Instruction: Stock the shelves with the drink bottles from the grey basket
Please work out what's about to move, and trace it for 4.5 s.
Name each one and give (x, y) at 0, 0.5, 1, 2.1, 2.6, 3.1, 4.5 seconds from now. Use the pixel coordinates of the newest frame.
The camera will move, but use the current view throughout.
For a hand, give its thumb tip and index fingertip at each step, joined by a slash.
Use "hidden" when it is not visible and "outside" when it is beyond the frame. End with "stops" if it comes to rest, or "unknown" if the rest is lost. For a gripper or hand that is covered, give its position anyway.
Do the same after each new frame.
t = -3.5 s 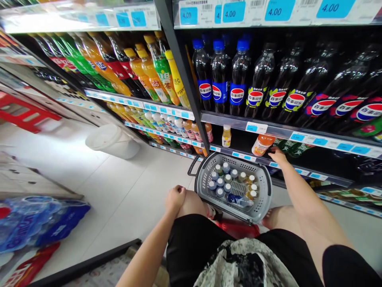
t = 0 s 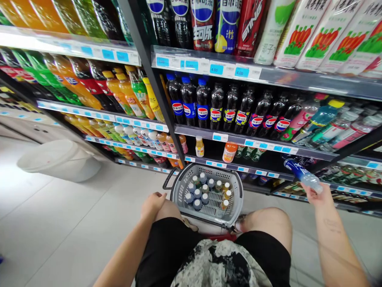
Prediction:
clear water bottle with blue label: (303, 175) (293, 168) (284, 162) hidden hidden hidden hidden
left hand: (165, 193)/(163, 197) (164, 193)/(162, 198) (164, 193)/(161, 198) (157, 199)/(157, 202) (156, 199)/(156, 203) (160, 198)/(160, 201) (156, 201)/(156, 203)

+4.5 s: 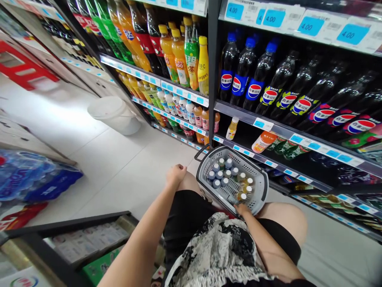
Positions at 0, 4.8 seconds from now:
left hand: (184, 168)/(184, 170) (200, 164)/(199, 166)

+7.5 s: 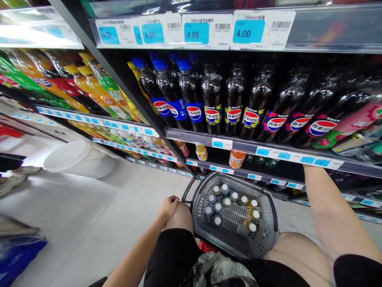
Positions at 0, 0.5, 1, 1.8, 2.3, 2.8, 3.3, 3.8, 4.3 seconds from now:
clear water bottle with blue label: (218, 221) (218, 221) (218, 221) (224, 222) (228, 223) (242, 201) (261, 200) (322, 186) (320, 179)
left hand: (177, 199)/(179, 201) (180, 196)/(182, 199) (182, 199)/(183, 201) (173, 201)/(174, 204) (175, 199)/(176, 203) (173, 200)/(175, 202) (174, 203)/(175, 202) (172, 223)/(162, 213) (170, 219)/(160, 213)

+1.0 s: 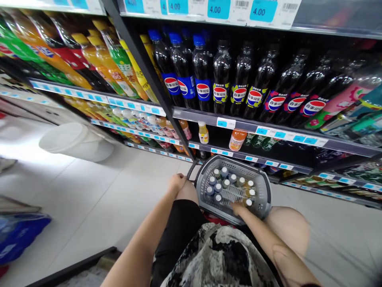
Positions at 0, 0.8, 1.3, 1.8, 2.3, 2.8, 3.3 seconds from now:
clear water bottle with blue label: (218, 199) (223, 199) (225, 199) (239, 178) (256, 176) (307, 163) (307, 159)
left hand: (184, 177)/(185, 179) (175, 179)/(177, 182) (177, 177)/(178, 181) (176, 178)/(178, 180) (177, 180)/(178, 180) (176, 195)/(167, 188) (175, 192)/(165, 188)

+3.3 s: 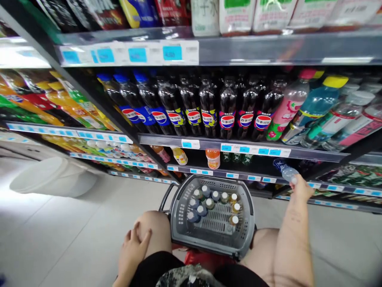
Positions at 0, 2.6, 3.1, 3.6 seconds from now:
left hand: (146, 229)/(137, 224) (153, 217)/(138, 219) stops
right hand: (294, 174)/(295, 176) (274, 167)/(279, 165) stops

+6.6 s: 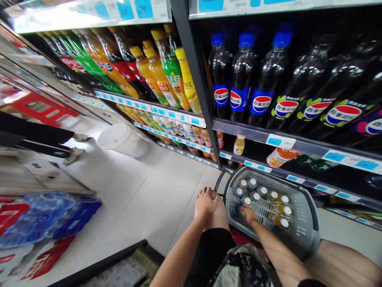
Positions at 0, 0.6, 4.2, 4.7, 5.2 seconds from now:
clear water bottle with blue label: (244, 210) (290, 219) hidden hidden hidden
right hand: (246, 218)/(243, 214) (301, 220)/(305, 223) unknown

